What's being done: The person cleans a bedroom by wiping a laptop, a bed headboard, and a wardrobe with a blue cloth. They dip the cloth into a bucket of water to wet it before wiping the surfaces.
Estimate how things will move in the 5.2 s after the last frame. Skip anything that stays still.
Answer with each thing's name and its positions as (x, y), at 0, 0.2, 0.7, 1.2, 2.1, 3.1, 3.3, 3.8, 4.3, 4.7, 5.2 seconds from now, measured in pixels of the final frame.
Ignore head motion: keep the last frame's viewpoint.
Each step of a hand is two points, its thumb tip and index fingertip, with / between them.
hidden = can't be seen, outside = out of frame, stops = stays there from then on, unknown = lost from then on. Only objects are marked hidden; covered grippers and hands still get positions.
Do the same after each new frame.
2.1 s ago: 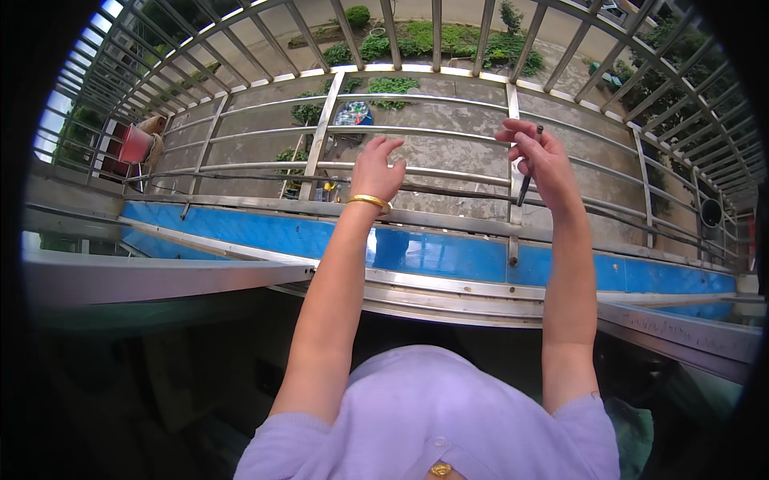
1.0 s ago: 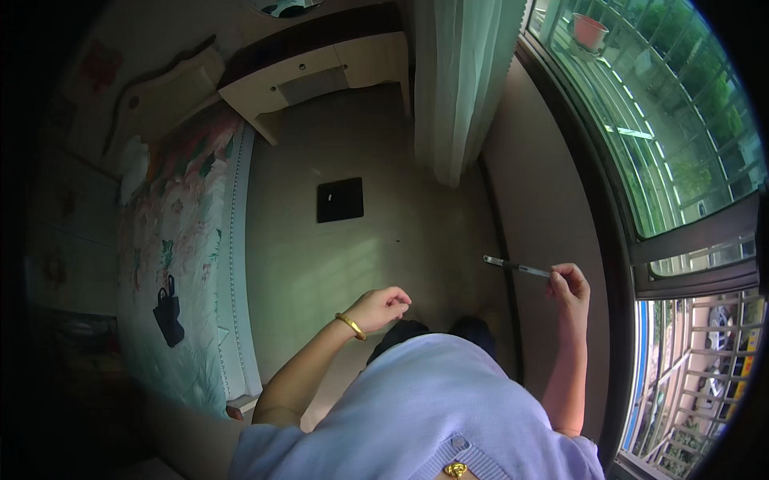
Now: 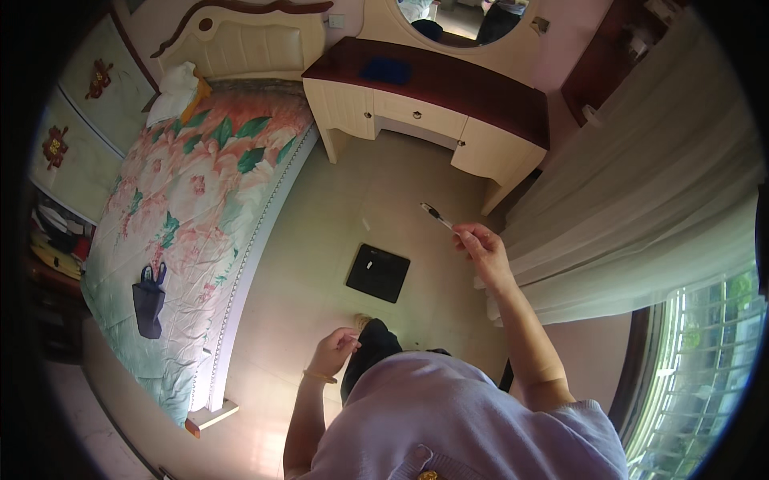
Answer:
black and clear pen: (442, 221) (411, 186) (510, 121) (558, 82) hidden hidden hidden hidden hidden hidden hidden
blue cloth: (386, 71) (386, 71) (386, 71) (386, 71) (447, 75) (346, 201) (374, 282) (390, 311) (383, 261) (371, 258) (362, 288)
left hand: (353, 342)/(357, 334) (328, 287)/(331, 279) (352, 223)/(353, 221) (413, 157)/(411, 155) (441, 100)/(438, 87) (348, 234)/(366, 232) (360, 295)/(374, 278) (385, 313)/(400, 307) (392, 315)/(396, 317) (389, 314)/(400, 315) (392, 312)/(405, 315)
right hand: (463, 232)/(455, 230) (442, 196)/(434, 196) (510, 136)/(511, 134) (539, 89)/(545, 91) (443, 80)/(447, 70) (364, 204)/(343, 196) (392, 283)/(364, 277) (400, 310)/(387, 301) (386, 260)/(382, 250) (376, 275)/(367, 272) (372, 293)/(368, 297)

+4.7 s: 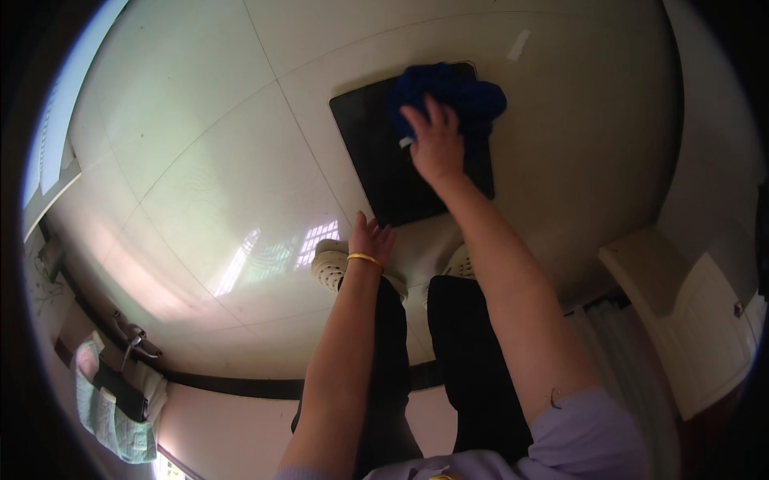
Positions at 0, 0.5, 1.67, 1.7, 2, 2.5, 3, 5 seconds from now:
black square bathroom scale: (396, 150) (396, 150) (446, 159) (444, 160) (454, 157) (528, 166) (650, 421) hidden
blue cloth: (447, 103) (361, 133) (488, 190) (476, 197) (421, 245) (457, 268) (633, 275) outside
left hand: (355, 211)/(370, 218) (363, 219)/(377, 227) (383, 194)/(365, 200) (383, 193)/(364, 199) (400, 212)/(374, 210) (471, 219)/(463, 209) (425, 445)/(432, 405) outside
right hand: (415, 137)/(404, 113) (369, 159)/(352, 159) (460, 223)/(458, 201) (450, 232)/(447, 211) (394, 262)/(391, 260) (447, 280)/(434, 261) (625, 289)/(610, 263) (526, 443)/(505, 437)

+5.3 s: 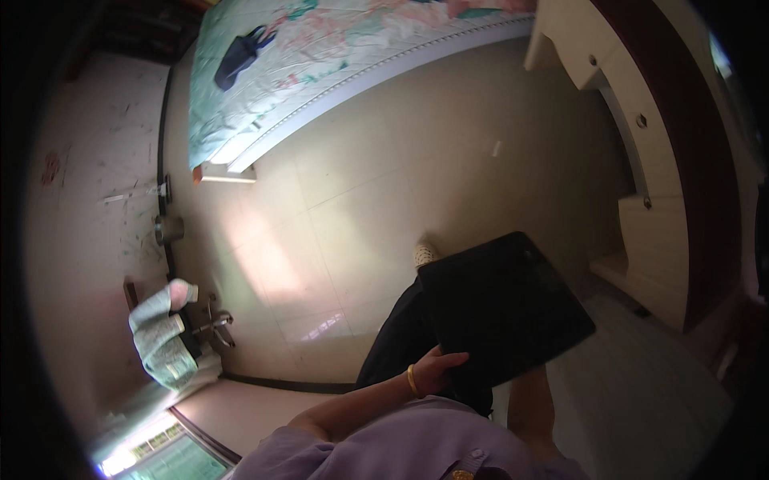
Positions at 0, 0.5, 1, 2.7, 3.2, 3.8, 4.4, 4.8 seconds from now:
black square bathroom scale: (505, 310) (272, 314) (174, 345) (124, 269) (124, 282) (120, 289) (127, 304) (129, 299)
blue cloth: (430, 312) (334, 287) (200, 281) (116, 213) (116, 229) (117, 240) (121, 259) (120, 260)
left hand: (462, 354)/(473, 338) (321, 341)/(337, 315) (205, 358)/(204, 347) (134, 274)/(136, 271) (131, 285)/(134, 285) (124, 291)/(127, 292) (131, 298)/(132, 300) (133, 290)/(134, 292)
right hand: (551, 307)/(534, 292) (417, 273)/(394, 266) (184, 255)/(184, 261) (115, 216)/(117, 216) (115, 228)/(116, 229) (118, 244)/(119, 244) (119, 255)/(119, 259) (118, 258)/(120, 260)

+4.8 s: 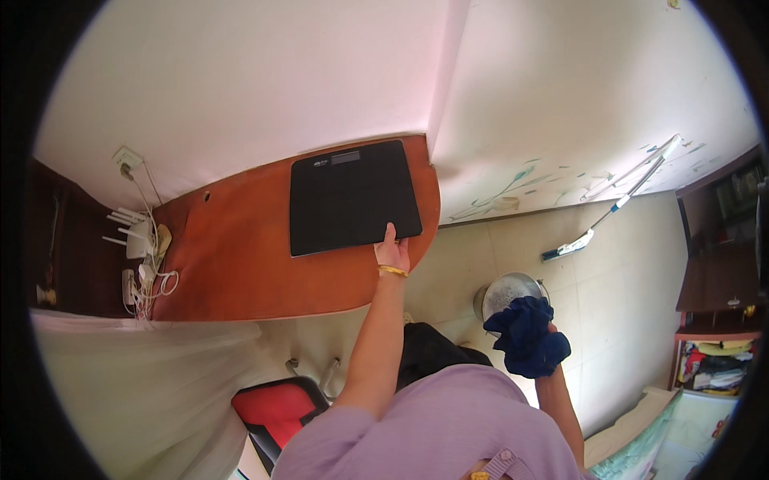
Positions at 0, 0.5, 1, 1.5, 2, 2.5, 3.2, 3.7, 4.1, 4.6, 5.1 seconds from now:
blue cloth: (527, 336) (484, 308) (373, 314) (501, 310) (517, 299) (485, 307) (502, 293) (487, 304) (494, 305) (538, 309) (550, 298)
left hand: (389, 223)/(381, 215) (394, 239)/(398, 239) (357, 292)/(383, 290) (497, 289)/(501, 293) (511, 287)/(504, 287) (480, 304)/(487, 298) (506, 287)/(504, 294) (477, 307)/(481, 301) (495, 298)/(489, 306) (521, 298)/(527, 308) (551, 289)/(562, 295)
right hand: (540, 319)/(527, 307) (490, 295)/(476, 280) (391, 331)/(390, 281) (506, 318)/(517, 306) (517, 315)/(517, 310) (483, 312)/(485, 310) (513, 288)/(510, 293) (486, 315)/(490, 313) (499, 304)/(499, 306) (557, 307)/(558, 310) (564, 303)/(560, 289)

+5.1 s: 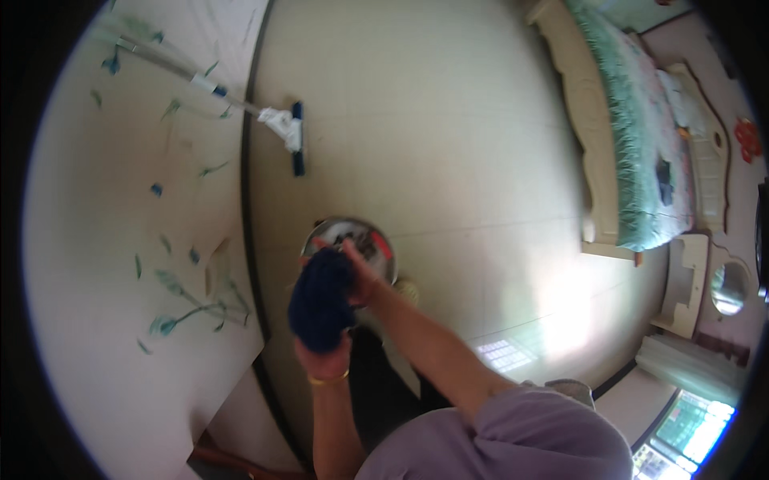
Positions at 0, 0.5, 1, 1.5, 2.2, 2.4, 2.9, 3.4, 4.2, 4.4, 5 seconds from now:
blue cloth: (322, 300) (297, 297) (283, 336) (202, 387) (255, 404) (283, 402) (181, 289) (422, 362) (624, 257) (649, 248) (681, 340)
left hand: (302, 316)/(314, 295) (288, 301)/(290, 290) (249, 344)/(256, 316) (204, 338)/(228, 295) outside (299, 444)/(315, 429) (330, 304)/(330, 292) (409, 398)/(426, 390) (661, 212)/(651, 211) (662, 236)/(654, 239) (689, 337)/(689, 337)
right hand: (342, 245)/(319, 248) (281, 260)/(291, 256) (263, 339)/(257, 300) (219, 466)/(204, 445) (168, 344)/(180, 335) (182, 359)/(192, 335) (179, 333)/(210, 322) (438, 296)/(421, 327) (621, 382)/(617, 380) (636, 361)/(634, 357) (670, 340)/(670, 337)

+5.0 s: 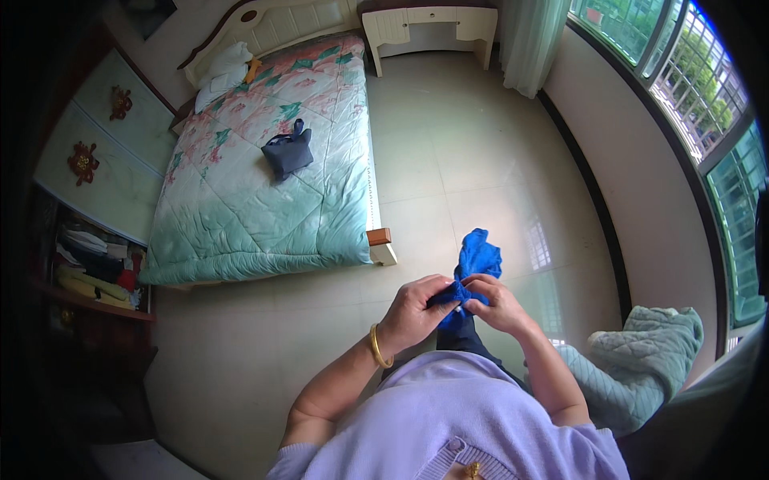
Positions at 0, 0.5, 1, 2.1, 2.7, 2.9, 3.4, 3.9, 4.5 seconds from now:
blue cloth: (470, 274) (446, 158) (442, 70) (390, 13) (377, 12) (361, 5) outside outside (315, 10)
left hand: (453, 300)/(455, 291) (410, 129)/(412, 119) (436, 93)/(439, 102) (388, 21)/(385, 22) (360, 16)/(361, 14) (345, 12)/(343, 10) outside outside (319, 12)/(316, 12)
right hand: (465, 306)/(464, 293) (472, 177)/(470, 182) (453, 46)/(442, 56) (390, 6)/(385, 9) (392, 10)/(391, 11) outside outside outside (327, 8)/(325, 7)

